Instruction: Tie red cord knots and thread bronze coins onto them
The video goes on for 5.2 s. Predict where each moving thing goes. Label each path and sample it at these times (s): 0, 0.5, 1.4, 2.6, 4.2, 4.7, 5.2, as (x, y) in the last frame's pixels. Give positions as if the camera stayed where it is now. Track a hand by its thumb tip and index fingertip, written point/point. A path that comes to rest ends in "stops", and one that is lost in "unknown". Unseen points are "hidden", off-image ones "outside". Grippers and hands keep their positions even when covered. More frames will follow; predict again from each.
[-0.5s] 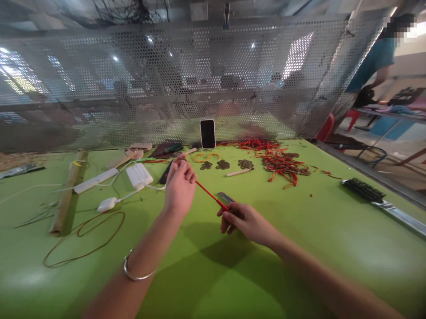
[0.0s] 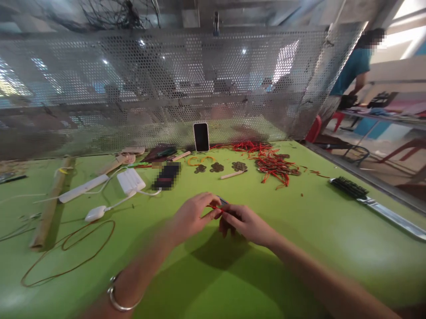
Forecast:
coin charm with red cord: (223, 218) (228, 212) (298, 209) (292, 195) (256, 184) (282, 159) hidden
left hand: (220, 211)/(223, 206) (221, 209)/(219, 216) (268, 181)/(267, 178) (281, 180)/(279, 178) (261, 178)/(255, 192) unknown
right hand: (222, 213)/(218, 222) (227, 213)/(229, 221) (296, 209)/(298, 216) (292, 195)/(288, 196) (263, 183)/(254, 176) (279, 154)/(279, 157) (267, 167)/(264, 161)

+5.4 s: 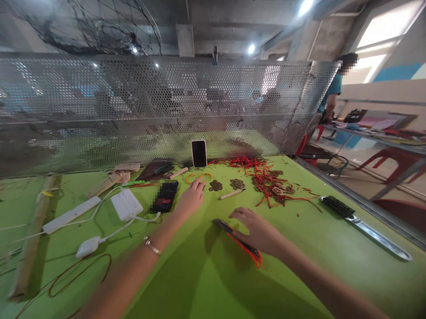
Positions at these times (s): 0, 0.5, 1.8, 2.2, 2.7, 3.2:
red and black utility knife: (240, 242) (259, 218) hidden (289, 231) stops
pale pen-shaped stick: (232, 194) (232, 194) (249, 206) (256, 205) stops
pile of bronze coins: (198, 188) (199, 188) (200, 199) hidden hidden hidden
pile of bronze coins: (216, 185) (216, 185) (218, 202) (217, 205) (214, 210) (217, 219)
pile of bronze coins: (237, 183) (237, 183) (237, 183) (234, 184) (219, 210) hidden
left hand: (202, 193)/(208, 183) (211, 199)/(207, 187) (231, 225)/(227, 202) (225, 200)/(217, 186) (217, 207)/(216, 195) (217, 214)/(215, 202)
right hand: (236, 229)/(230, 217) (265, 223)/(253, 214) (247, 192)/(244, 187) (228, 186)/(230, 180) (218, 210)/(215, 197) (217, 211)/(213, 201)

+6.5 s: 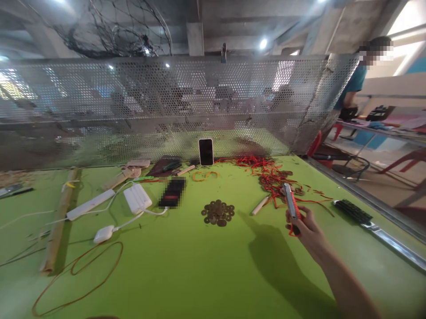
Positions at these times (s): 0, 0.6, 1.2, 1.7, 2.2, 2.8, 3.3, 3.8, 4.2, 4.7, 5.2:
red and black utility knife: (292, 208) (291, 210) (282, 212) (256, 190) (263, 190) (262, 192) (260, 193) (288, 183) (340, 199) (335, 206) (335, 206)
pale pen-shaped stick: (260, 206) (260, 206) (260, 206) (260, 206) (260, 206) (260, 206) (260, 206) (260, 206) (256, 198) (225, 190) (225, 190)
bunch of red-corded coin charms: hidden hidden hidden hidden hidden hidden hidden hidden hidden (271, 190) (256, 196)
coin charm with red cord: hidden hidden hidden hidden hidden hidden hidden hidden hidden (305, 198) (275, 223)
right hand: (289, 216)/(295, 208) (293, 216)/(291, 207) (284, 221)/(281, 210) (261, 197)/(256, 188) (268, 202)/(264, 190) (267, 200)/(264, 192) (263, 203)/(261, 193) (289, 191)/(289, 184) (338, 204)/(338, 194) (302, 197)/(300, 197) (279, 208)/(277, 214)

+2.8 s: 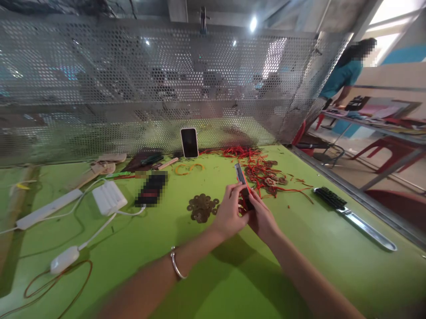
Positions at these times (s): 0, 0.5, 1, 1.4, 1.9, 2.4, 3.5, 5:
red and black utility knife: (244, 188) (241, 188) (270, 177) (317, 188) (313, 195) stops
pale pen-shaped stick: (243, 199) (243, 199) (243, 199) (240, 191) (209, 185) stops
bunch of red-corded coin charms: hidden hidden hidden hidden (255, 183) (238, 191) hidden (208, 246)
coin charm with red cord: hidden hidden hidden hidden (287, 188) (257, 218) hidden hidden
left hand: (250, 213)/(250, 187) (248, 206)/(247, 185) (250, 217)/(252, 192) (244, 210)/(241, 202) (261, 191)/(259, 190) (240, 193)/(240, 192) unknown
right hand: (249, 195)/(246, 187) (245, 198)/(243, 188) (271, 185)/(272, 177) (316, 193)/(316, 183) (284, 188)/(282, 187) (260, 202)/(259, 208) (247, 190)/(244, 189) (274, 196)/(274, 198)

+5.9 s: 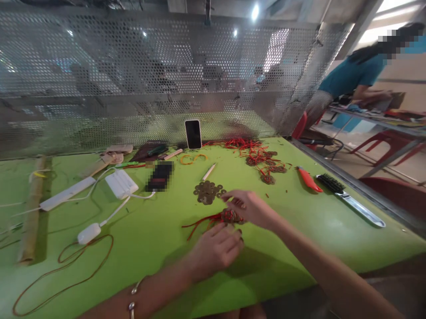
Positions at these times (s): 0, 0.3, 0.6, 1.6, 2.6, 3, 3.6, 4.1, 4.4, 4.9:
bunch of red-corded coin charms: (230, 216) (236, 213) (236, 214) (238, 213) (235, 219) (238, 216) (234, 220) (235, 217) (238, 219) (236, 217)
coin charm with red cord: (267, 177) (267, 177) (265, 177) (242, 210) hidden hidden hidden hidden hidden hidden
coin charm with red cord: hidden hidden hidden (265, 182) (265, 182) (268, 180) (239, 210) hidden hidden hidden
left hand: (232, 245)/(242, 242) (217, 224)/(229, 215) (215, 225)/(229, 216) (230, 210)/(237, 201) (220, 227)/(232, 209) (224, 230)/(242, 212) (231, 218)/(233, 207) (216, 225)/(220, 220) (216, 227)/(217, 216) (212, 228)/(217, 214)
right hand: (231, 202)/(224, 199) (263, 171)/(264, 169) (262, 172)/(259, 169) (248, 204)/(241, 203) (235, 226)/(227, 216) (264, 178)/(264, 177) (240, 210)/(234, 210) (253, 169)/(250, 169) (252, 157)/(254, 157) (249, 163)/(247, 162)

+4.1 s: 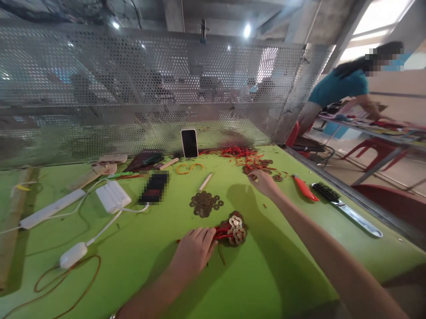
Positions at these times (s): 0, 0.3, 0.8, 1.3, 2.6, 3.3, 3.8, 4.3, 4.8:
loose red cord piece: hidden hidden hidden hidden (256, 204) (223, 200) hidden hidden hidden
coin charm with red cord: hidden hidden hidden hidden (248, 187) (254, 182) (253, 179) (254, 185) (257, 183)
left hand: (214, 240)/(217, 234) (213, 242)/(214, 230) (209, 244)/(215, 229) (213, 255)/(225, 235) (219, 259)/(227, 236) (223, 200)/(221, 205) (249, 165)/(247, 161) (252, 183)/(247, 178) (258, 177)/(255, 176)
right hand: (250, 178)/(247, 178) (249, 166)/(251, 166) (246, 173)/(244, 172) (240, 194)/(236, 193) (264, 175)/(260, 169) (256, 186)/(252, 183) (257, 188)/(250, 178) (256, 184)/(256, 179) (256, 187)/(256, 178)

